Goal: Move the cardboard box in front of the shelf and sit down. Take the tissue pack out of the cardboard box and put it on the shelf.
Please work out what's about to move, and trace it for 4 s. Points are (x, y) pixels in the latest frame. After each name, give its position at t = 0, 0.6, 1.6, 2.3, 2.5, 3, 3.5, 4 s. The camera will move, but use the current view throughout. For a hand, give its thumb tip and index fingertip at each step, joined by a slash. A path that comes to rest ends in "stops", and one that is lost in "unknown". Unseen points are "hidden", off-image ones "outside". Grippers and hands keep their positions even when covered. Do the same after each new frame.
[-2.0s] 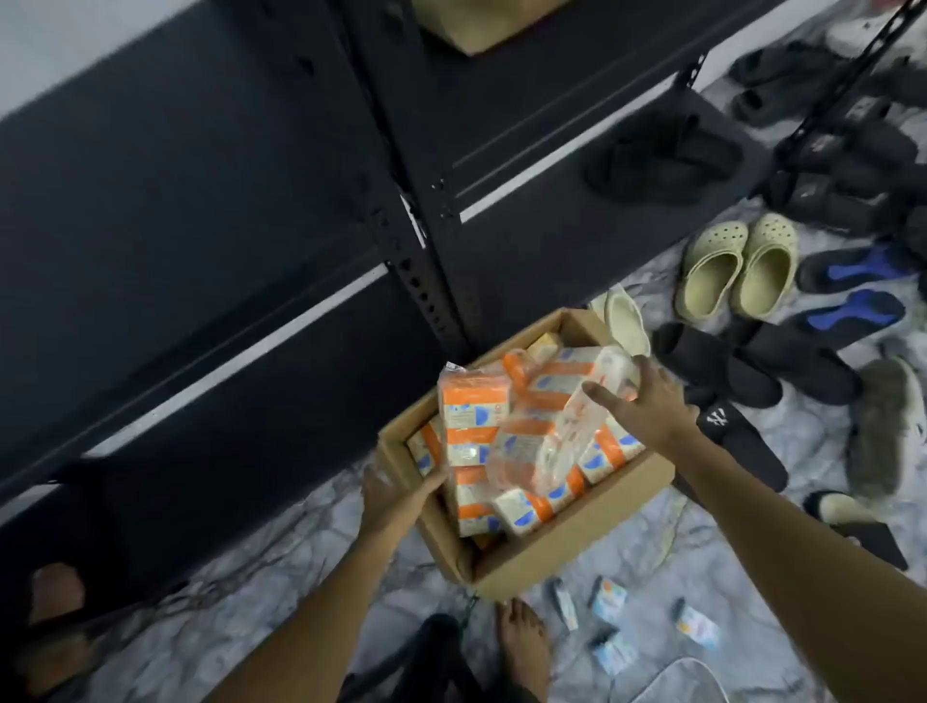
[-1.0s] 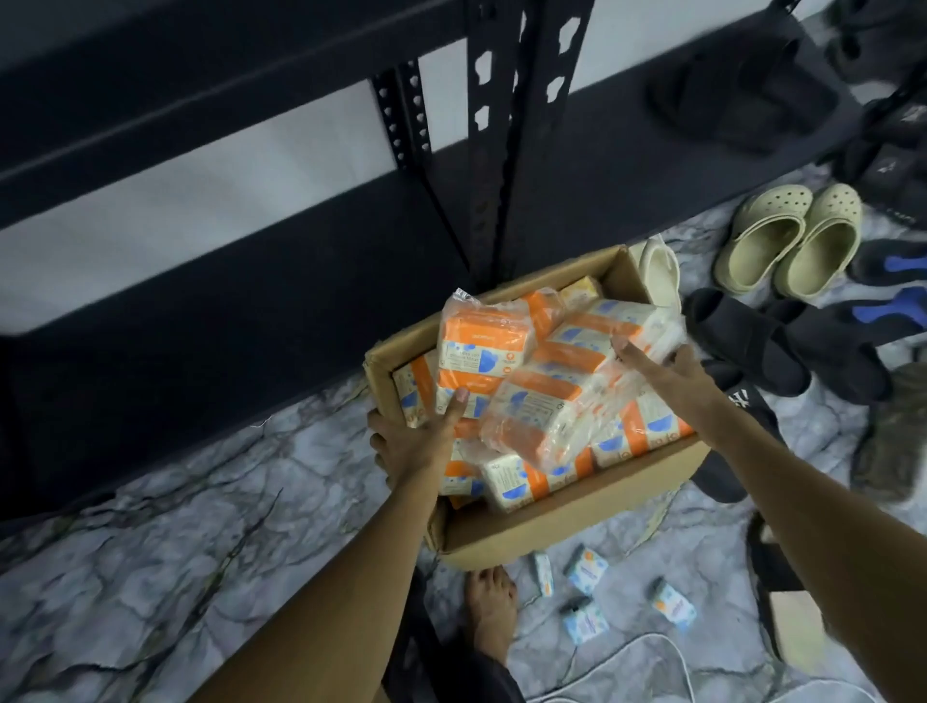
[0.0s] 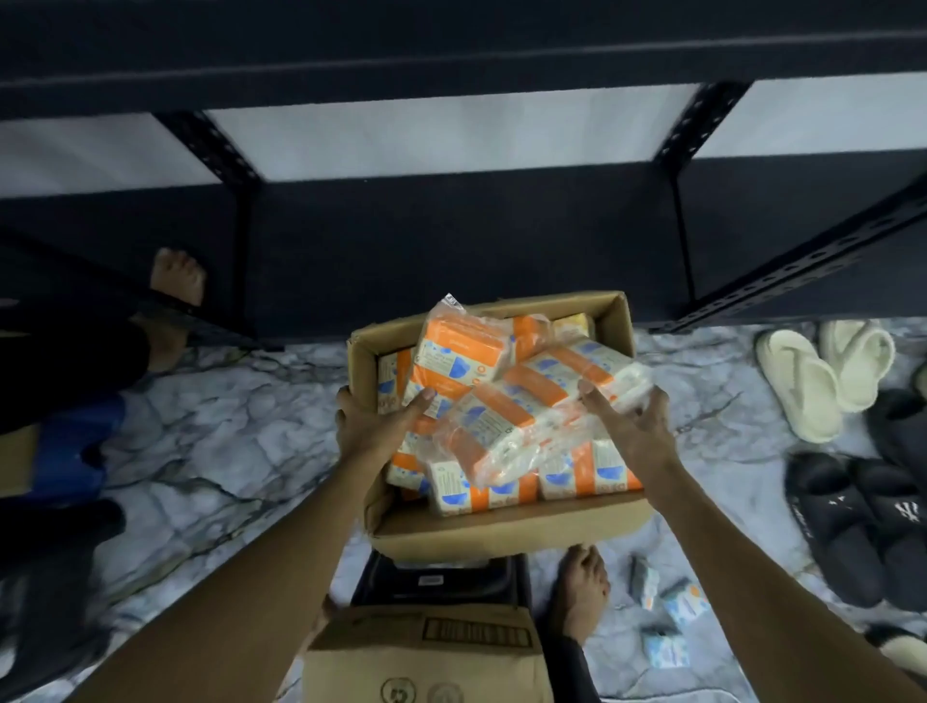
open cardboard box: (500, 431) (438, 415) stops
orange and white tissue pack: (446, 384) (446, 384) (446, 384) (446, 384) (446, 384) (446, 384) (446, 384) (399, 336)
loosely wrapped orange and white tissue pack: (539, 406) (539, 406) (539, 406) (539, 406) (539, 406) (539, 406) (486, 363) (472, 384)
left hand: (432, 391)/(350, 386) (353, 363)/(274, 361) (414, 393)/(367, 338) (410, 398)/(364, 344) (407, 400)/(360, 350) (408, 414)/(376, 379) (369, 375)/(352, 355) (351, 365)/(339, 354)
right hand: (582, 380)/(639, 386) (493, 378)/(543, 379) (454, 384)/(474, 360) (455, 393)/(473, 363) (453, 394)/(470, 357) (457, 411)/(472, 362) (441, 388)/(461, 359) (441, 357)/(466, 336)

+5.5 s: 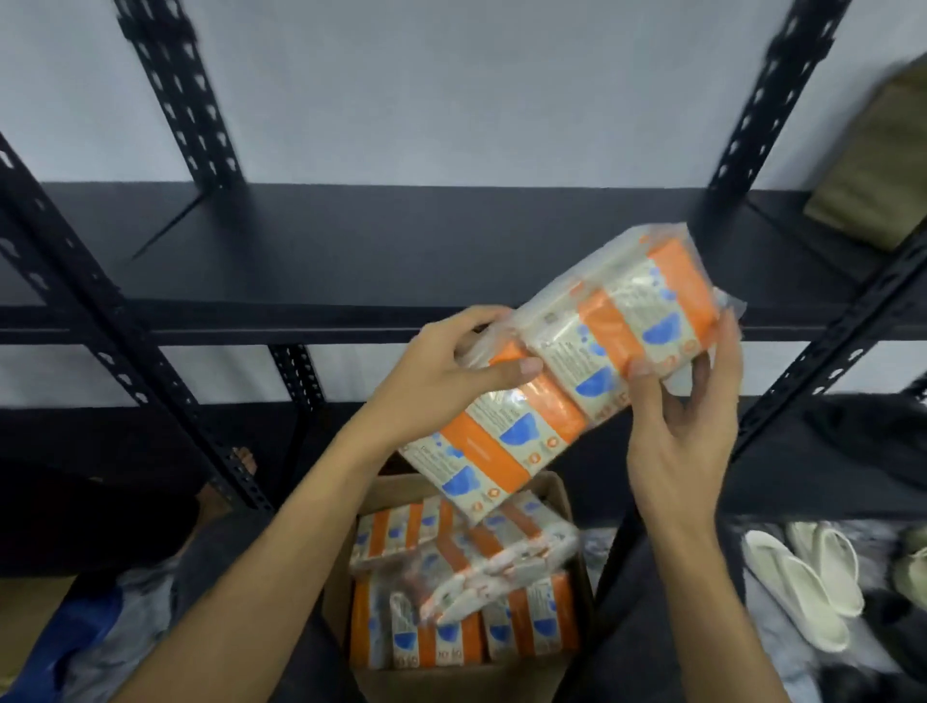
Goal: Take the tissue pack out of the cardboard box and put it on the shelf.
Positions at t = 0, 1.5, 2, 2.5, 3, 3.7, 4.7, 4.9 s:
orange and white tissue pack: (568, 370) (513, 248) (510, 237) (518, 233) (540, 249) (628, 255) (746, 219) (747, 220)
left hand: (533, 363)/(524, 324) (533, 267)/(521, 207) (440, 241)/(432, 166) (505, 228)/(489, 198) (499, 185)/(491, 170) (583, 163)/(618, 186) (639, 213)/(600, 195) (638, 214)/(601, 194)
right hand: (647, 362)/(720, 314) (530, 177)/(523, 174) (581, 199)/(601, 198) (543, 192)/(545, 220) (546, 207)/(567, 212) (601, 188)/(626, 163) (723, 182)/(737, 162) (721, 185)/(733, 160)

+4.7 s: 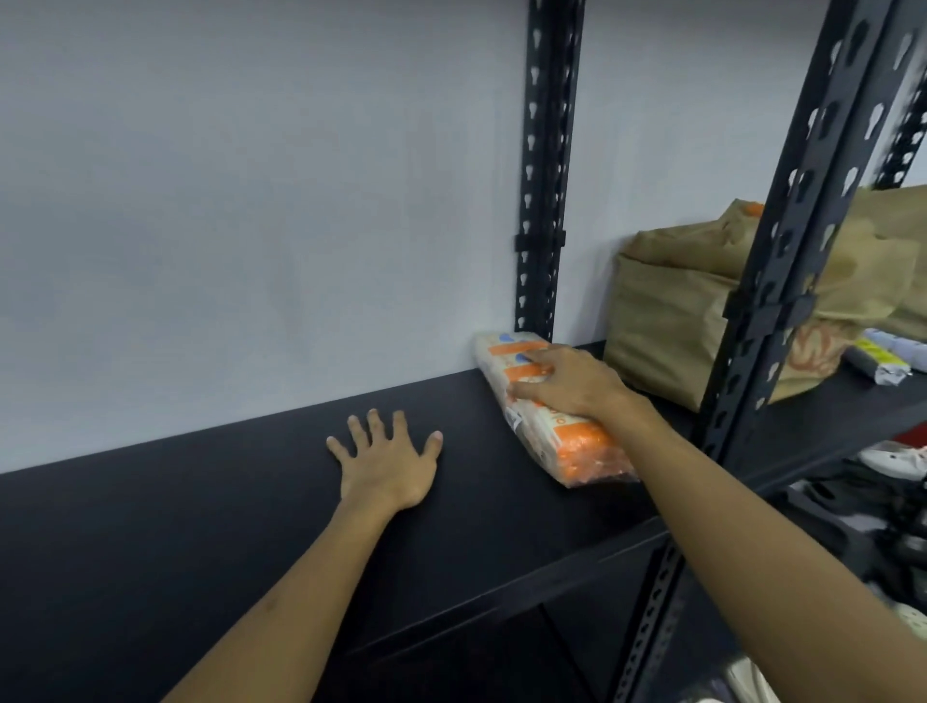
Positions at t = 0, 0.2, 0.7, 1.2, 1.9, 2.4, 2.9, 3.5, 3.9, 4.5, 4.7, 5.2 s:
left hand: (436, 431)/(395, 408) (437, 431)/(396, 406) (436, 430)/(396, 407) (429, 462)/(409, 431) outside/(285, 624) outside outside outside outside outside outside outside
right hand: (509, 386)/(521, 354) (510, 387)/(518, 348) (515, 393)/(517, 352) (478, 397)/(493, 357) (341, 683)/(363, 586) outside outside outside outside outside outside outside

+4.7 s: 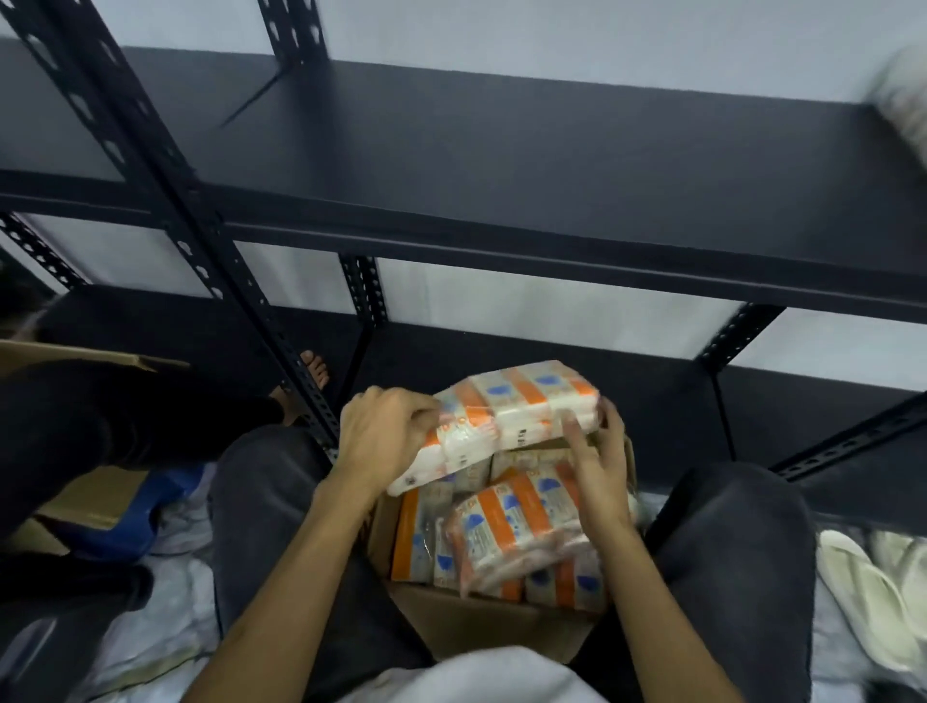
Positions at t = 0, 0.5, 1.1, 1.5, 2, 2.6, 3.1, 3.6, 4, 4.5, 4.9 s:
orange and white tissue pack: (492, 417) (592, 432) (715, 171) (670, 190) (647, 155) (670, 129) (687, 147) (703, 152) (695, 170) (777, 172) (875, 197)
left hand: (441, 407)/(440, 407) (544, 420)/(518, 365) (677, 109)/(665, 135) (722, 150)/(679, 105) (624, 183)/(635, 112) (726, 146)/(709, 75) (686, 107)/(673, 71) (579, 90)/(547, 104) (569, 109)/(556, 113) (566, 129)/(554, 117) (646, 149)/(620, 126)
right hand: (571, 413)/(596, 398) (692, 394)/(708, 377) (868, 51)/(873, 45) (733, 92)/(755, 86) (759, 91)/(745, 94) (741, 97)/(744, 77) (767, 142)/(759, 159) (732, 90)/(785, 44) (614, 118)/(656, 65) (736, 97)/(765, 62) (842, 108)/(869, 77)

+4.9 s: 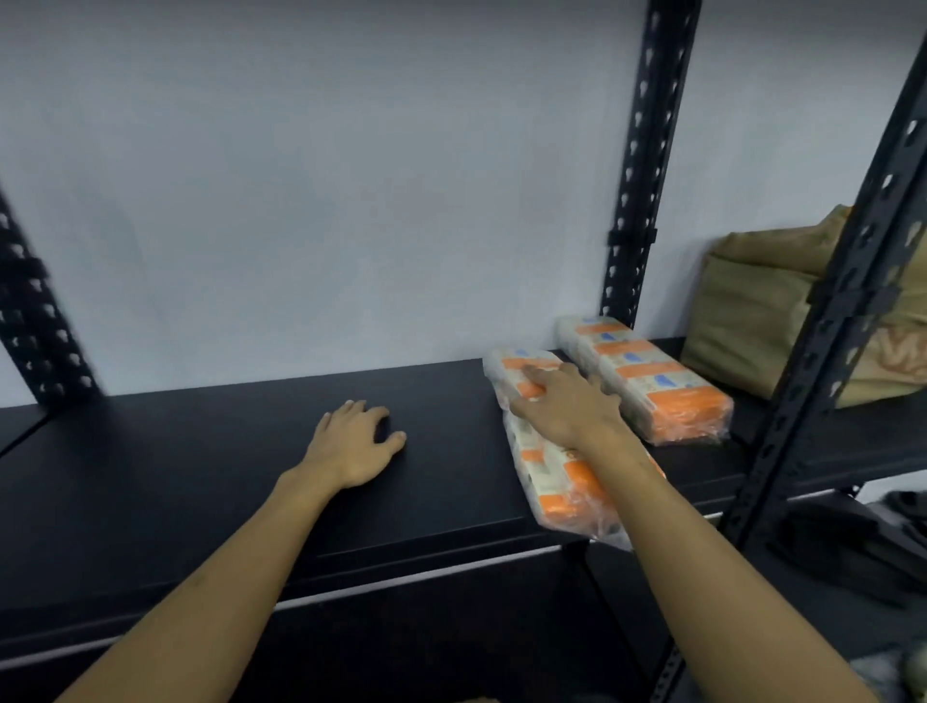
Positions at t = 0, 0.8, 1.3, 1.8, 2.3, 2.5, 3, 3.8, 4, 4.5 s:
orange and white tissue pack: (565, 442) (641, 339) (640, 346) (639, 336) stops
left hand: (401, 433)/(383, 412) (501, 397)/(469, 383) (500, 398)/(470, 382) (496, 398)/(469, 381) (492, 401)/(468, 382) (488, 410)/(475, 398) (450, 549)/(442, 495) outside outside outside
right hand: (510, 394)/(526, 364) (593, 307)/(599, 279) (588, 325)/(589, 297) (539, 331)/(538, 296) (526, 431)/(536, 409) (527, 429)/(537, 409) (505, 483)/(498, 471) outside outside outside

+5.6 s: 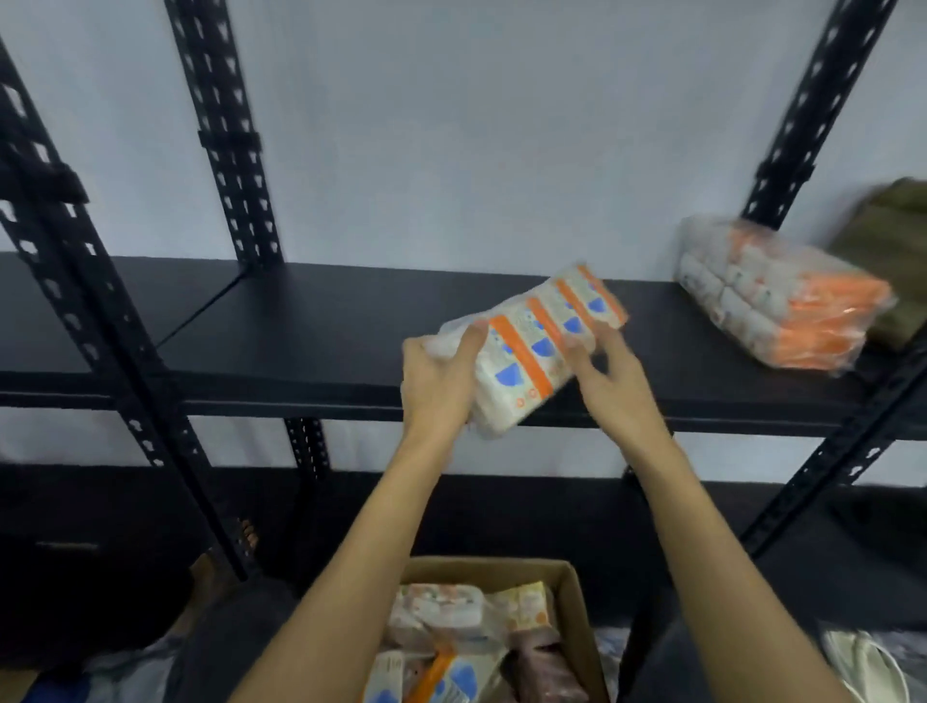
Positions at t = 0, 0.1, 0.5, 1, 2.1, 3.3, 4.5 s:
orange and white tissue pack: (530, 345) (534, 338) (518, 340) (516, 339) (531, 335) (619, 345) (812, 213)
left hand: (488, 318)/(463, 335) (505, 335)/(475, 358) (507, 297)/(471, 273) (544, 334)/(508, 311) (508, 307)/(517, 276) (537, 308)/(525, 301) (638, 316)/(611, 304)
right hand: (561, 337)/(576, 317) (549, 330)/(566, 310) (545, 293)/(544, 302) (542, 282)/(531, 274) (561, 316)/(570, 340) (568, 268)/(618, 261) (769, 170)/(797, 152)

